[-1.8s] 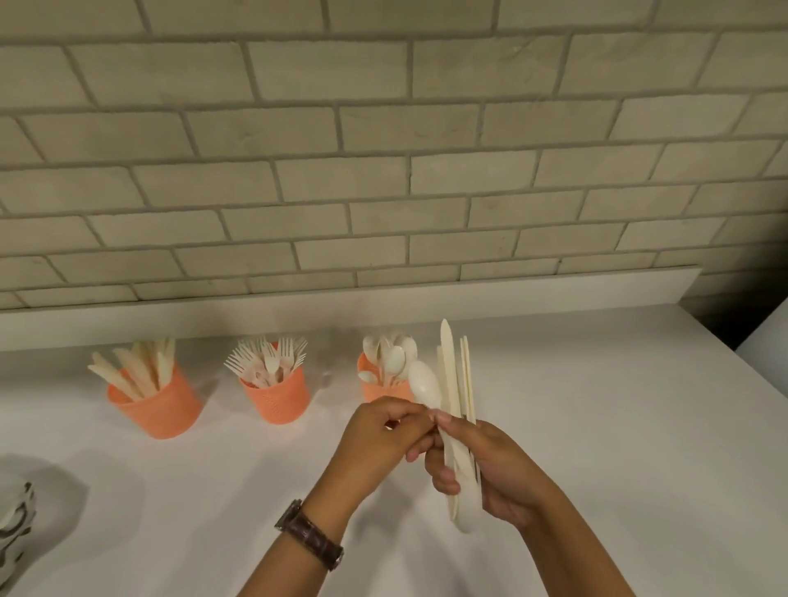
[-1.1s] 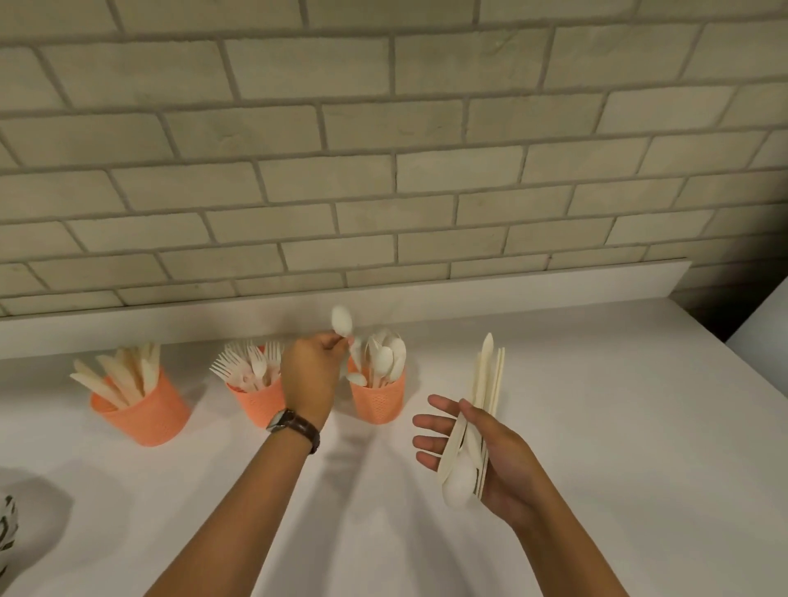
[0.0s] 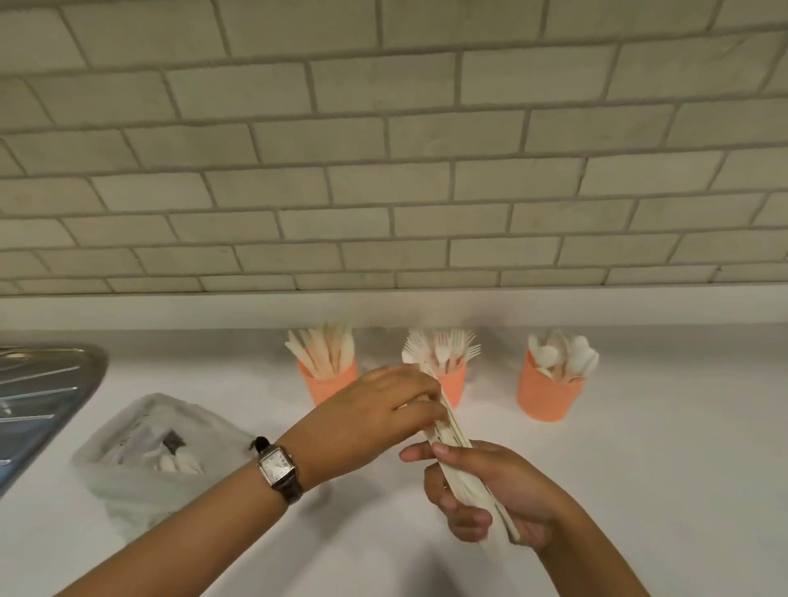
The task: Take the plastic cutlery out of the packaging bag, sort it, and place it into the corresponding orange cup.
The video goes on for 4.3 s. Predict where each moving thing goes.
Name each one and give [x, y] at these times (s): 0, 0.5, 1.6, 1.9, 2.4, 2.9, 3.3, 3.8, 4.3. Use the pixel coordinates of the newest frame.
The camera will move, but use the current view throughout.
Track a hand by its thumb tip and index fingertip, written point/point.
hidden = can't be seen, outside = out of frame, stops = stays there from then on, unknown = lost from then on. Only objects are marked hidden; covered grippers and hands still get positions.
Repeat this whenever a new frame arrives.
small bunch of plastic cutlery: [465, 468] [350, 443] [364, 431] [376, 435] [427, 429] [427, 426] [407, 429] [395, 431] [429, 422]
cream plastic knife: hidden [332, 443] [325, 377] [368, 428] [309, 315] hidden hidden hidden hidden
cream plastic knife: hidden hidden hidden hidden hidden hidden [396, 398] [386, 430] [318, 361]
left hand: [423, 417]/[444, 409] [303, 408]/[323, 394] [285, 381]/[313, 377] [328, 417]/[340, 416] [312, 328]/[327, 322] [324, 347]/[314, 311] [408, 411]/[398, 415] [353, 400]/[369, 398] [327, 383]/[329, 358]
right hand: [429, 450]/[398, 463] [326, 419]/[295, 437] [335, 427]/[323, 451] [351, 420]/[324, 451] [402, 399]/[380, 413] [420, 382]/[378, 407] [405, 400]/[383, 427] [385, 399]/[373, 414] [420, 422]/[402, 424]

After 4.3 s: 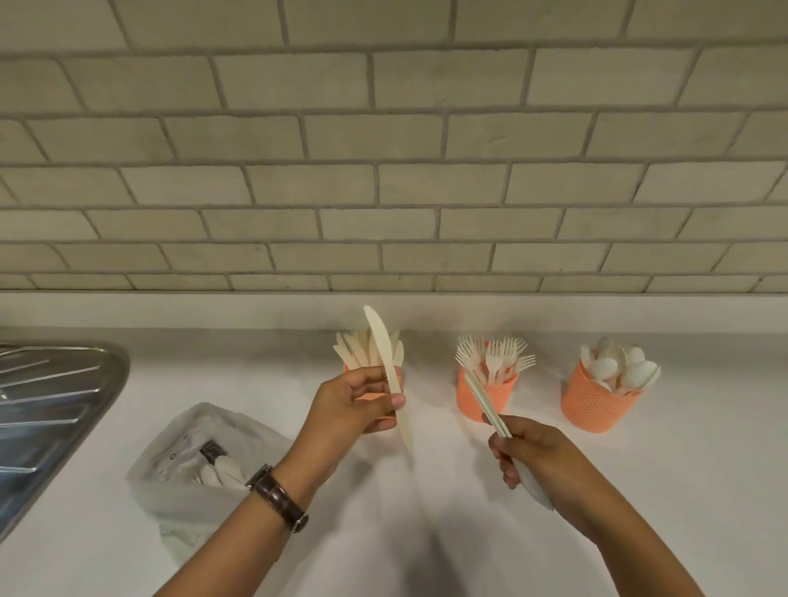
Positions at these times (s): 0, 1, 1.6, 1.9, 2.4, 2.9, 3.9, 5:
small bunch of plastic cutlery: [507, 441] [507, 428] [511, 432] [507, 431] [500, 434] [484, 442] hidden hidden
cream plastic knife: [390, 375] [387, 395] [366, 362] [366, 365] [356, 352] hidden hidden hidden
white plastic knife: hidden [509, 412] [516, 419] [511, 419] [502, 419] [485, 434] [343, 347] hidden
white plastic spoon: hidden [502, 432] [508, 434] [502, 433] [495, 436] [475, 447] [499, 455] [636, 381]
left hand: [401, 399]/[401, 372] [368, 378]/[382, 370] [363, 333]/[367, 343] [362, 342]/[370, 346] [362, 352]/[362, 338] [467, 411]/[476, 403] [321, 339]/[331, 338] [451, 424]/[465, 412]
right hand: [495, 440]/[480, 443] [497, 427]/[488, 421] [504, 434]/[492, 426] [498, 432]/[486, 425] [490, 434]/[478, 426] [470, 441]/[461, 426] [517, 467]/[513, 447] [642, 385]/[640, 365]

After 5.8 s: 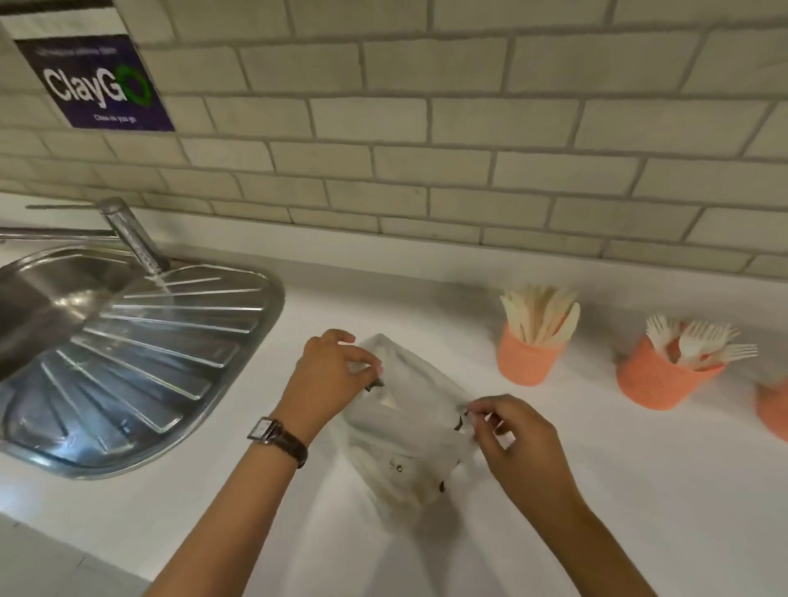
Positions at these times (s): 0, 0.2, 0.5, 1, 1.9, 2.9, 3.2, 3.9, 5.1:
translucent plastic bag: [404, 428] [397, 455] [388, 434] [396, 442] [402, 429] [457, 420] stops
large bunch of mixed plastic cutlery: hidden hidden [360, 422] [370, 426] [530, 374] outside outside outside outside
white plastic spoon: hidden hidden hidden hidden [548, 348] outside outside hidden hidden
white plastic spoon: hidden hidden hidden hidden [522, 394] outside outside outside outside
white plastic fork: hidden hidden hidden hidden [561, 297] outside outside outside outside
left hand: [378, 365]/[382, 362] [346, 390]/[378, 348] [318, 427]/[346, 359] [336, 415]/[353, 350] [370, 397]/[379, 347] outside outside outside outside
right hand: [474, 420]/[464, 412] [377, 405]/[390, 393] [352, 450]/[380, 438] [364, 447]/[387, 436] [503, 365]/[508, 358] outside outside outside outside

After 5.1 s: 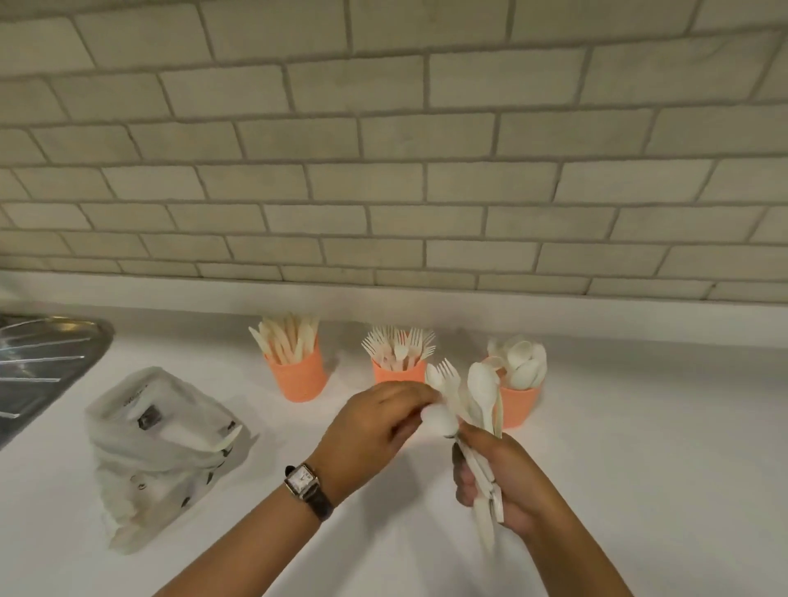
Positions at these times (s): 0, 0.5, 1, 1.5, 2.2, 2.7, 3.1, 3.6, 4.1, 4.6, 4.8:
large bunch of mixed plastic cutlery: [478, 449] [576, 484] [542, 450] [592, 467] [535, 457] [454, 442] [475, 433] [403, 428] [400, 426] [399, 435] [403, 442]
white plastic spoon: [461, 446] [506, 358] hidden hidden hidden hidden hidden hidden hidden hidden hidden
white plastic spoon: hidden [568, 432] [519, 400] [485, 331] hidden hidden hidden hidden hidden hidden hidden
white plastic fork: [459, 404] [500, 396] [541, 389] [590, 410] [514, 407] [351, 325] [381, 347] hidden hidden hidden hidden
cream plastic knife: hidden hidden hidden hidden hidden hidden [460, 434] [364, 408] [271, 334] hidden hidden
white plastic spoon: [486, 416] [604, 454] [561, 426] [605, 442] [551, 421] [464, 412] [491, 405] [405, 396] [410, 389] [385, 403] [385, 410]
left hand: [427, 404]/[441, 394] [500, 364]/[500, 364] [519, 389]/[515, 403] [483, 321]/[481, 328] [481, 369]/[483, 360] [350, 326]/[347, 324] [390, 342]/[377, 334] [351, 367]/[354, 367] [257, 333]/[262, 332] [392, 405]/[382, 413] [395, 408]/[390, 417]
right hand: [447, 420]/[442, 441] [555, 435]/[540, 448] [507, 417]/[513, 438] [562, 427]/[547, 444] [503, 421]/[481, 428] [424, 413]/[409, 430] [448, 399]/[430, 411] [366, 401]/[361, 423] [376, 387]/[360, 408] [357, 429]/[369, 410] [348, 441]/[370, 414]

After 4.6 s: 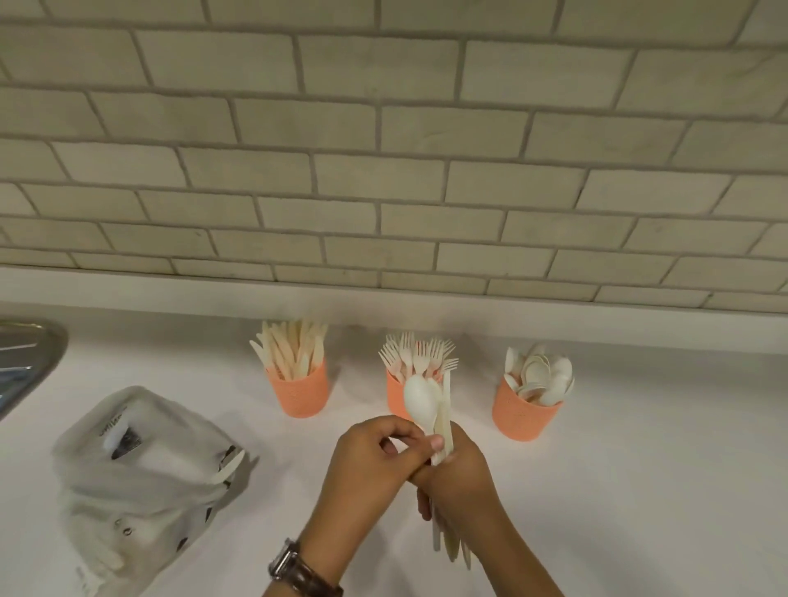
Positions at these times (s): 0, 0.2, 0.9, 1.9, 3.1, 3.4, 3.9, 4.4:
large bunch of mixed plastic cutlery: [443, 468] [452, 477] [647, 508] [562, 491] [638, 507] [619, 506] [569, 525] [596, 517]
white plastic spoon: [428, 433] [433, 443] [525, 346] hidden hidden hidden hidden hidden
white plastic spoon: hidden hidden hidden [556, 460] [533, 367] hidden hidden hidden
white plastic spoon: hidden hidden hidden hidden [634, 483] [614, 484] [555, 501] [537, 341]
left hand: [441, 437]/[429, 446] [446, 441]/[437, 450] [523, 339]/[534, 341] [555, 475]/[562, 475] [533, 368]/[521, 361] [557, 380]/[576, 388] [536, 472]/[546, 467] [533, 342]/[532, 339]
right hand: [398, 464]/[404, 438] [394, 481]/[409, 444] [625, 448]/[630, 482] [543, 437]/[519, 451] [642, 425]/[597, 401] [618, 424]/[548, 410] [549, 437]/[484, 434] [577, 447]/[560, 467]

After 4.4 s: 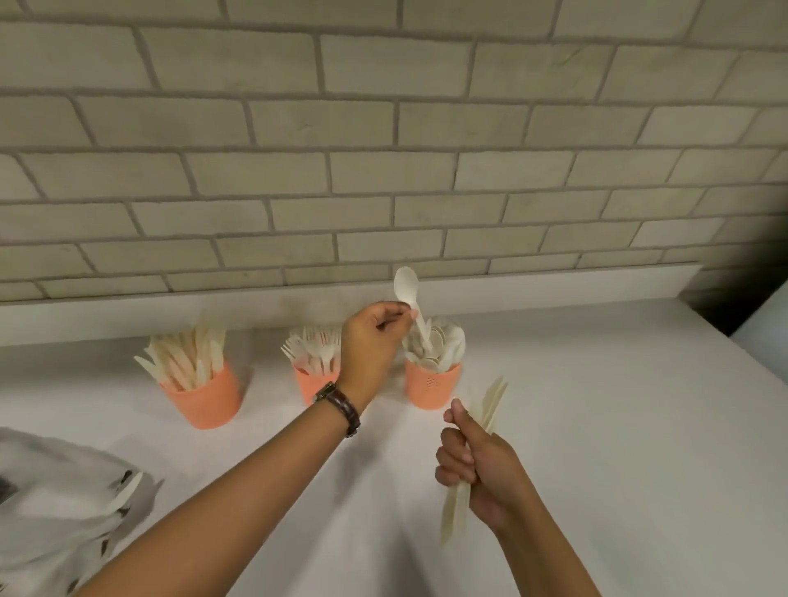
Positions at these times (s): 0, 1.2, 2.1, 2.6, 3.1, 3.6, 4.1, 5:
translucent plastic bag: [59, 505] [59, 505] [59, 505] outside outside outside outside [20, 502]
large bunch of mixed plastic cutlery: [473, 458] [293, 399] [165, 350] hidden hidden hidden hidden hidden
handful of plastic cutlery: hidden hidden hidden hidden [10, 503] [10, 503] [10, 503] [49, 505]
left hand: [412, 314]/[412, 312] [163, 394]/[167, 387] outside outside/[20, 451] outside outside outside [16, 539]/[45, 480]
right hand: [452, 400]/[442, 421] [263, 363]/[286, 396] [128, 352]/[210, 292] [40, 462]/[44, 442] outside outside [4, 530]/outside outside/[6, 468]

